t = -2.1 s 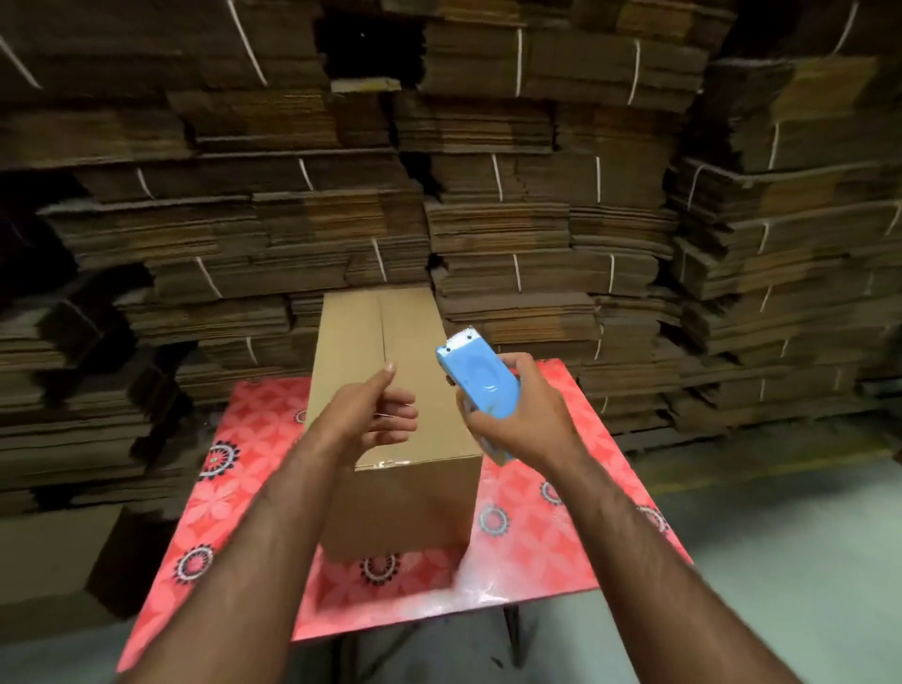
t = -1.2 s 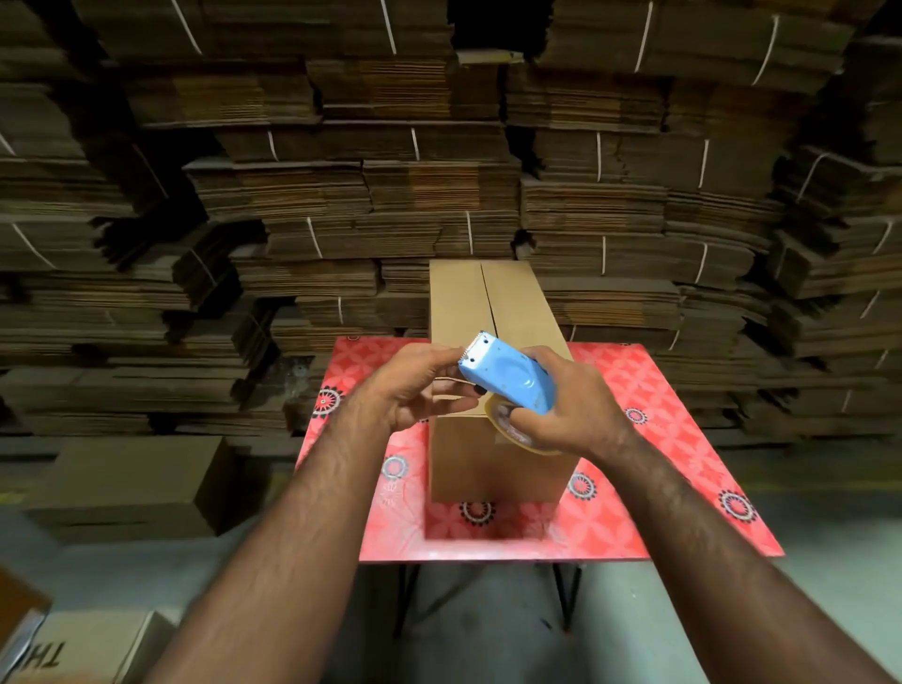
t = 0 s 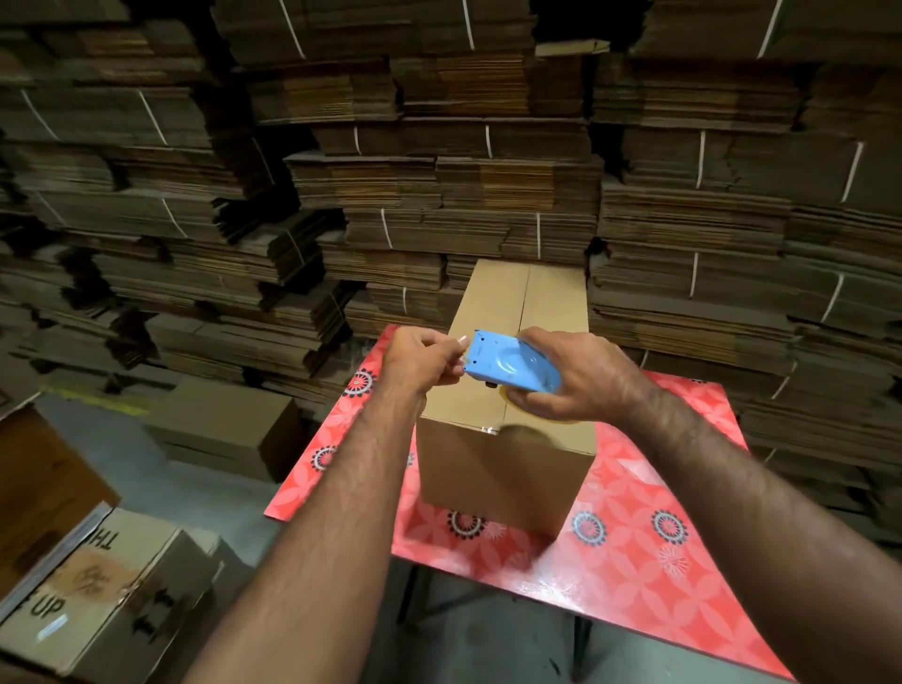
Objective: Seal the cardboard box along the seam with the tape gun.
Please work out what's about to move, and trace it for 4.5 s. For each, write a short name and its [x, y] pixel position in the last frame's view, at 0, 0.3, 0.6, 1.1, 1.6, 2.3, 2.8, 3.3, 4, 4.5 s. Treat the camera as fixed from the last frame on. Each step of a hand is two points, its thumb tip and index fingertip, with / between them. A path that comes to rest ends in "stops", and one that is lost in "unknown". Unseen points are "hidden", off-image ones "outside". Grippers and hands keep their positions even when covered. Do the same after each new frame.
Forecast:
blue tape gun: [513, 364] [518, 376] [522, 399] [527, 414] [525, 416] [518, 417] [515, 414] [504, 412] [474, 406] [480, 405]
long brown cardboard box: [513, 395] [513, 395] [513, 395] [513, 395] [513, 395] [513, 395] [513, 395] [513, 395] [493, 372] [497, 372]
left hand: [466, 341]/[460, 353] [432, 339]/[429, 350] [425, 368]/[417, 379] [407, 397]/[400, 409] [414, 406]/[411, 415] [414, 417]/[436, 388] [421, 428]/[442, 386] [439, 421]/[461, 397] [400, 417]/[426, 381] [431, 417]/[447, 389]
right hand: [511, 387]/[519, 341] [520, 397]/[518, 351] [524, 415]/[518, 369] [528, 428]/[523, 387] [528, 430]/[523, 391] [514, 434]/[517, 396] [514, 430]/[520, 394] [491, 426]/[484, 380] [465, 414]/[457, 375] [471, 413]/[461, 375]

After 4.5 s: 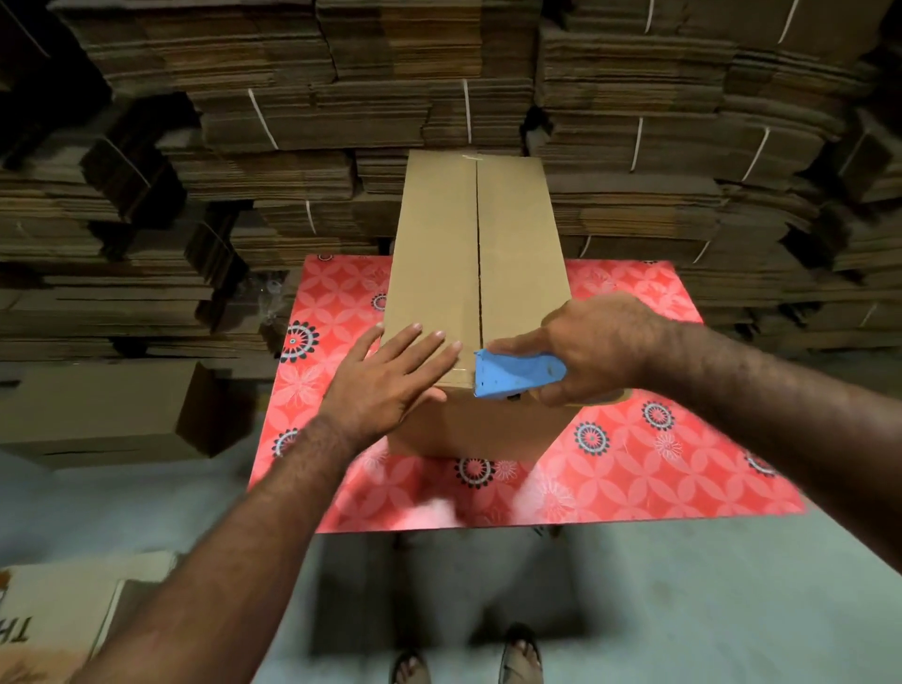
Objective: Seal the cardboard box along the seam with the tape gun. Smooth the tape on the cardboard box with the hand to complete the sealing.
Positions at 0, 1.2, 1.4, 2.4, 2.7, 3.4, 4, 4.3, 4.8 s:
blue tape gun: [521, 374] [605, 379] [630, 385] [626, 396] [624, 399] [616, 408] [643, 378] [650, 406] [650, 406]
left hand: [439, 389]/[446, 348] [548, 388]/[554, 345] [552, 388]/[556, 346] [598, 388]/[586, 351] [591, 395]/[597, 359] [588, 385]/[595, 342] [597, 387]/[595, 339] [569, 389]/[554, 348] [539, 390]/[557, 346]
right hand: [517, 389]/[479, 335] [630, 393]/[587, 337] [662, 403]/[616, 345] [664, 415]/[626, 355] [660, 413]/[626, 355] [624, 423]/[643, 384] [645, 391]/[650, 374] [611, 382]/[616, 346] [596, 370]/[580, 365]

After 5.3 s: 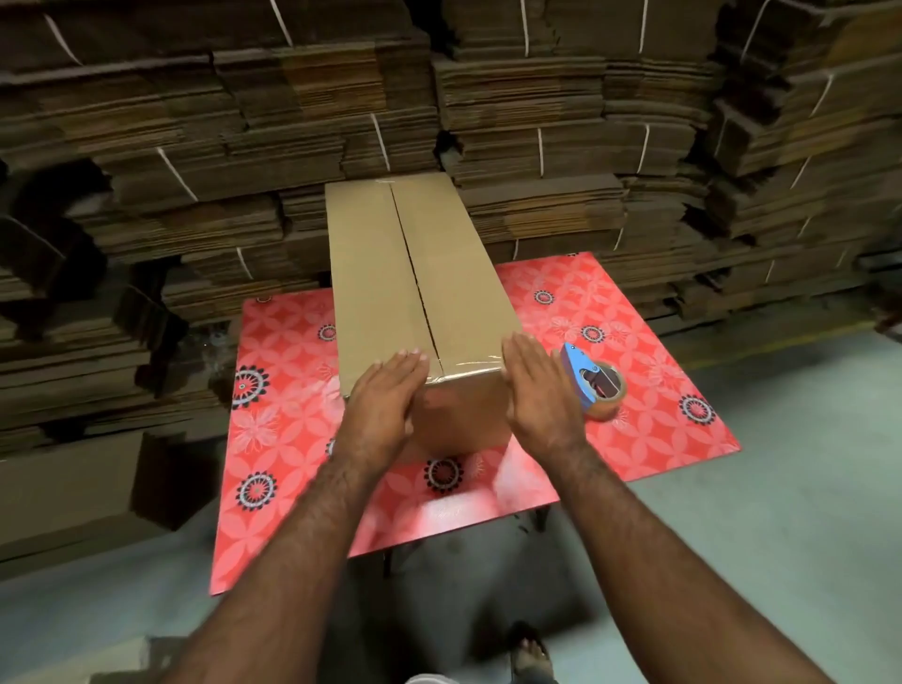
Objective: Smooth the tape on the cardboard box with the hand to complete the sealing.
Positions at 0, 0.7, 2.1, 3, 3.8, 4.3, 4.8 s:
left hand: [401, 410]/[425, 364] [349, 399]/[358, 369] [391, 444]/[416, 366] [392, 432]/[421, 362] [385, 436]/[417, 362] [361, 432]/[360, 376] [330, 389]/[313, 391]
right hand: [515, 378]/[511, 345] [380, 431]/[376, 373] [495, 391]/[491, 347] [481, 408]/[546, 359] [479, 414]/[485, 346] [432, 432]/[397, 371] [420, 421]/[381, 371]

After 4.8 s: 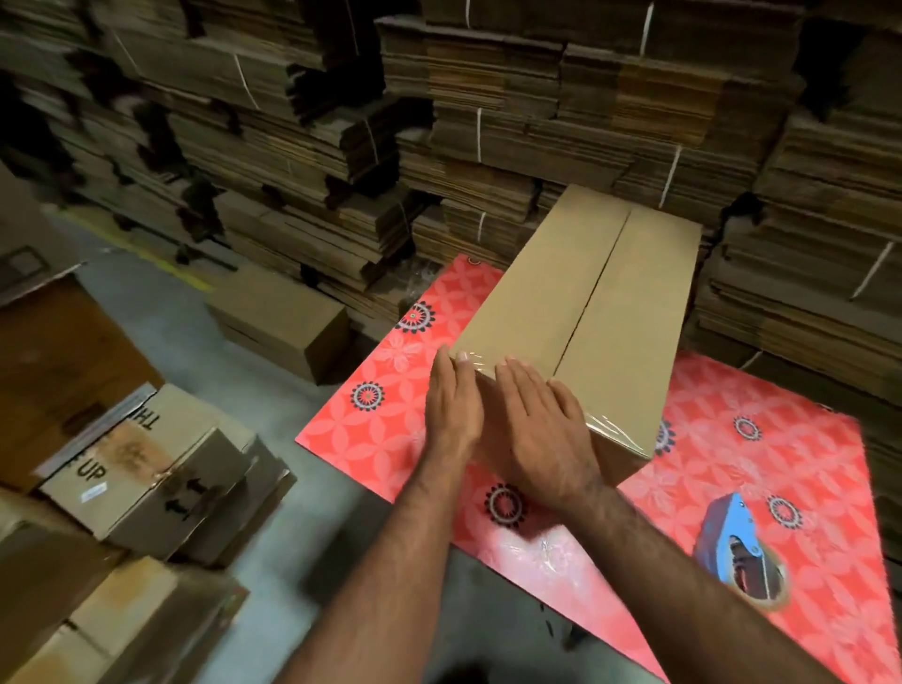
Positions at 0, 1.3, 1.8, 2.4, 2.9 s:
long brown cardboard box: [582, 343] [568, 324] [569, 328] [569, 324] [559, 329]
left hand: [459, 356]/[448, 350] [458, 368]/[465, 343] [446, 365]/[472, 343] [487, 368]/[503, 345] [469, 369]/[492, 350]
right hand: [513, 441]/[511, 373] [547, 425]/[556, 371] [566, 453]/[577, 398] [537, 396]/[573, 375] [603, 431]/[638, 409]

